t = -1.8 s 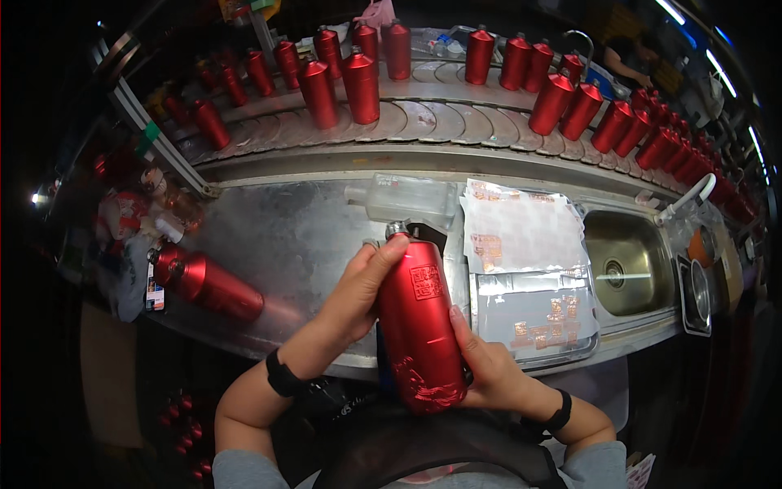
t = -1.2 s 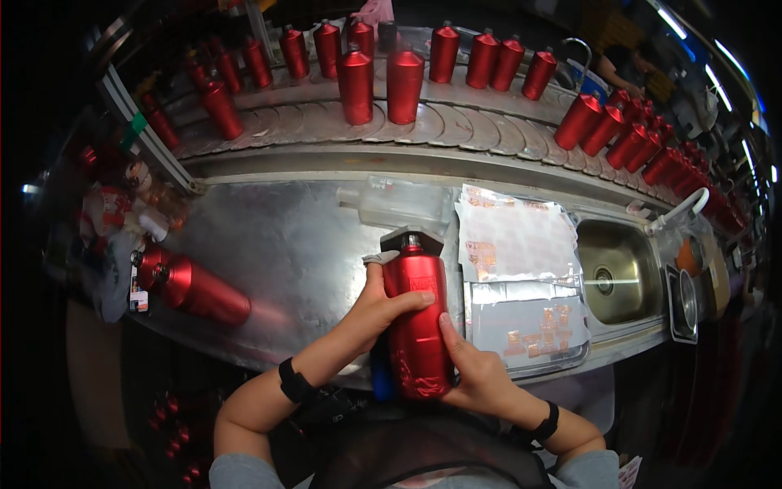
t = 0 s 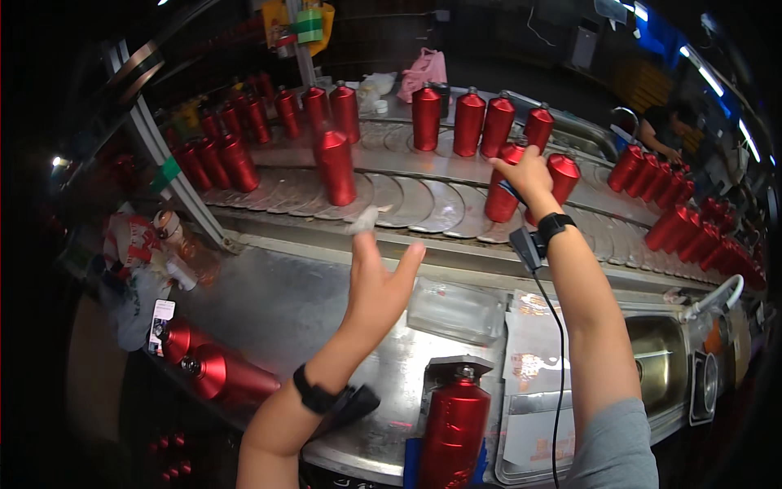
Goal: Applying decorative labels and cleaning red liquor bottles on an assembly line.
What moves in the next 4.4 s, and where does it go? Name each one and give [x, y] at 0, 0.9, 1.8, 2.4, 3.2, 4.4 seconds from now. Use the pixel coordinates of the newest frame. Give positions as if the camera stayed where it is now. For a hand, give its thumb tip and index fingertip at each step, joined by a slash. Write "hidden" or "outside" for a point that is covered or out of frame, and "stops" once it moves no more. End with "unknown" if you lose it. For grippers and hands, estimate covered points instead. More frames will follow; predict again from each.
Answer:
red liquor bottle: [336, 167] [378, 190] [259, 270] [248, 263] stops
red liquor bottle: [503, 187] [559, 196] [315, 266] [330, 269] [333, 269] hidden
red liquor bottle: [240, 163] [240, 163] [240, 163] [240, 163] [456, 181] [488, 279]
left hand: [417, 251]/[375, 214] [360, 145]/[352, 149] [239, 215]/[225, 227] [323, 206]/[299, 208] [324, 214]/[309, 226] [364, 242]/[295, 185]
right hand: [495, 161]/[531, 153] [562, 179]/[587, 175] [304, 274]/[335, 226] [359, 236]/[361, 199] [439, 156]/[478, 141] [474, 251]/[507, 209]

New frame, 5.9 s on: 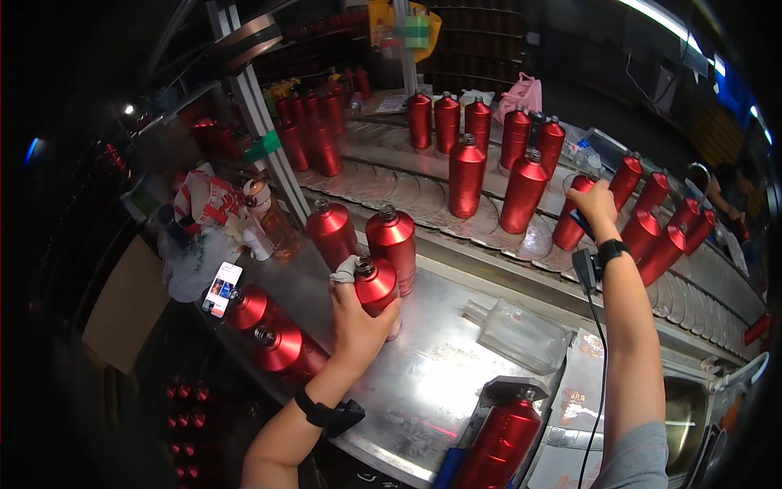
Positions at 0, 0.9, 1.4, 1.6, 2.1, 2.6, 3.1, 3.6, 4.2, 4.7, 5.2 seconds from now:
red liquor bottle: [502, 443] [502, 443] [502, 443] [502, 443] [502, 443] [474, 456] [463, 452] [460, 454] [460, 455] [457, 444] [491, 463]
red liquor bottle: [378, 295] [366, 287] [351, 302] stops
red liquor bottle: [573, 215] [427, 315] [405, 311] stops
translucent cover sheet: [586, 385] [586, 385] [586, 385] [586, 385] [586, 385] [586, 385] [586, 385] [601, 380] [599, 395] [644, 407] [687, 366]
left hand: [395, 300]/[356, 259] [382, 293]/[333, 256] [287, 371]/[257, 331] [245, 360]/[227, 331] [327, 409]/[328, 385] [475, 456]/[472, 403] [466, 461]/[458, 408] [466, 466]/[463, 417] [464, 466]/[462, 422] [458, 450]/[456, 407] [530, 410]/[523, 331]
right hand: [569, 192]/[600, 187] [425, 322]/[442, 262] [403, 332]/[420, 254] [450, 321]/[461, 245] [571, 439]/[583, 409] outside/[520, 451] [558, 446]/[567, 422] [564, 366]/[558, 344] [609, 397]/[607, 385] [681, 359]/[682, 352] [747, 326]/[745, 322]

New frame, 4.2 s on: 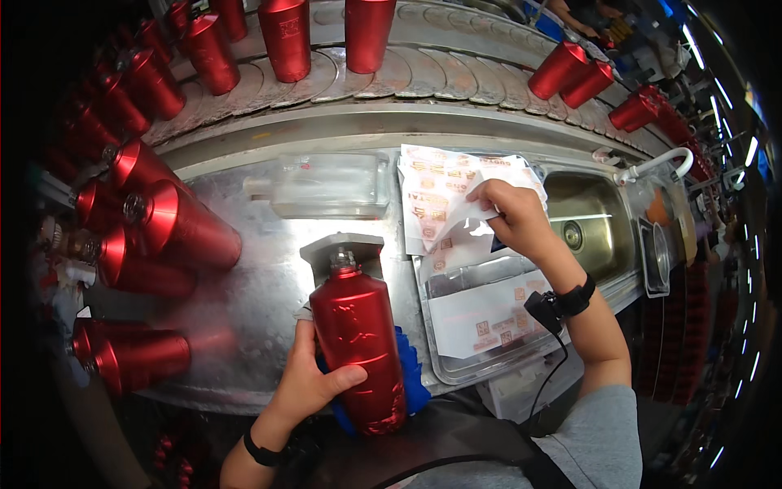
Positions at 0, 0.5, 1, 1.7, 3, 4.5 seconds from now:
red liquor bottle: [359, 348] [349, 340] [387, 380] [387, 380] [387, 380] [352, 342]
translucent cover sheet: [479, 222] [542, 220] [587, 166] [603, 266] hidden hidden
gold Guotai label decal: hidden hidden [590, 105] [576, 213] [517, 387] hidden
left hand: [366, 374]/[335, 313] [348, 357]/[318, 300] [385, 311]/[310, 196] [539, 182]/[524, 113] [495, 377]/[566, 324] [347, 372]/[301, 291]
right hand: [491, 213]/[483, 201] [576, 160]/[574, 153] [681, 140]/[675, 135] [699, 224]/[690, 222] [522, 386]/[533, 337] [541, 276]/[535, 261]

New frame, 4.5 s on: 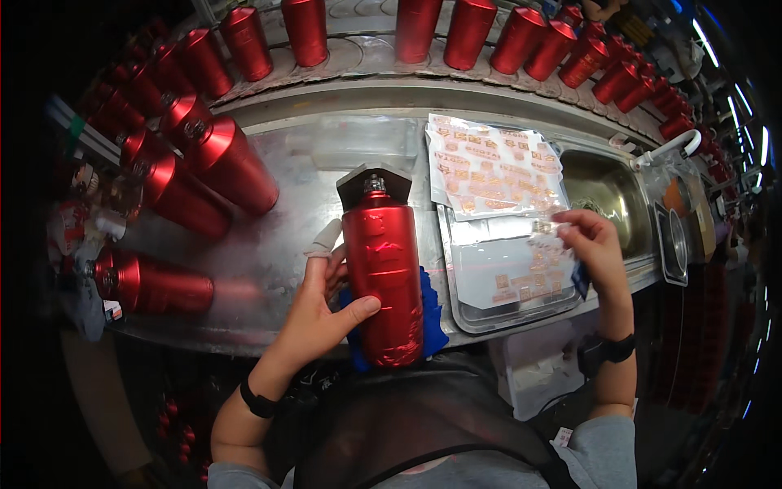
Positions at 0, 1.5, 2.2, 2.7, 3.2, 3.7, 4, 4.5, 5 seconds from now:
left hand: [378, 302]/[339, 225] [369, 273]/[345, 223] [371, 273]/[348, 225] [373, 278]/[348, 227] [376, 279]/[355, 235] [375, 278]/[351, 229] [368, 269]/[350, 223] [361, 246]/[353, 215] [367, 253]/[356, 219]
right hand: [562, 230]/[555, 218] [393, 280]/[418, 218] [380, 231]/[403, 199] [381, 236]/[399, 205] [378, 261]/[406, 203] [380, 231]/[399, 203] [378, 229]/[398, 207] [378, 251]/[400, 205] [384, 247]/[399, 206]

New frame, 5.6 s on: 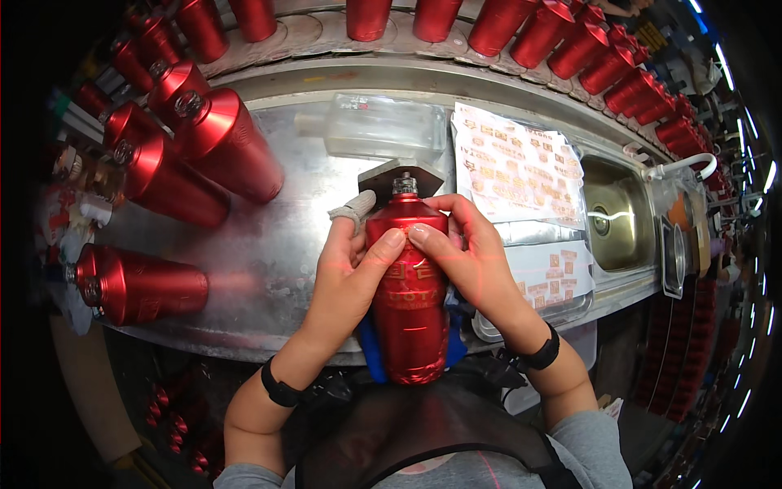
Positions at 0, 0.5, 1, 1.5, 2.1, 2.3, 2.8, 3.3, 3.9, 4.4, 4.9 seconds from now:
left hand: [395, 233]/[375, 199] [405, 232]/[378, 198] [406, 233]/[380, 196] [406, 231]/[378, 195] [418, 307]/[380, 234] [416, 300]/[381, 234] [418, 306]/[383, 243] [409, 286]/[379, 233] [405, 275]/[376, 220] [409, 268]/[377, 215] [426, 267]/[374, 206]
right hand: [411, 233]/[423, 209] [416, 249]/[428, 210] [419, 240]/[425, 210] [431, 233]/[424, 213] [428, 295]/[440, 219] [420, 277]/[440, 215] [428, 277]/[440, 215] [414, 293]/[445, 223] [416, 278]/[439, 222] [431, 262]/[436, 221] [428, 263]/[435, 219]

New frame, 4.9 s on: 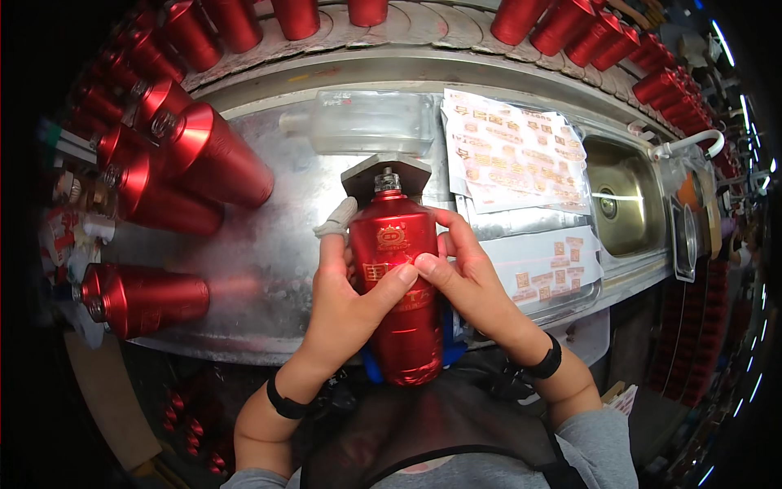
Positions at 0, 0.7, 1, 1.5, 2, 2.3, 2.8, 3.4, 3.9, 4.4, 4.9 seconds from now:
left hand: [410, 264]/[358, 203] [411, 257]/[365, 203] [413, 285]/[354, 207] [410, 305]/[351, 212] [415, 272]/[361, 199] [409, 272]/[356, 200] [405, 264]/[358, 198] [398, 261]/[358, 202] [383, 246]/[363, 202] [379, 246]/[361, 205] [391, 294]/[363, 233]
right hand: [415, 259]/[425, 212] [421, 262]/[425, 210] [418, 273]/[423, 217] [410, 297]/[429, 221] [417, 261]/[416, 227] [417, 270]/[417, 228] [415, 262]/[412, 227] [409, 265]/[418, 231] [410, 252]/[422, 216] [405, 228]/[416, 205] [413, 304]/[430, 240]

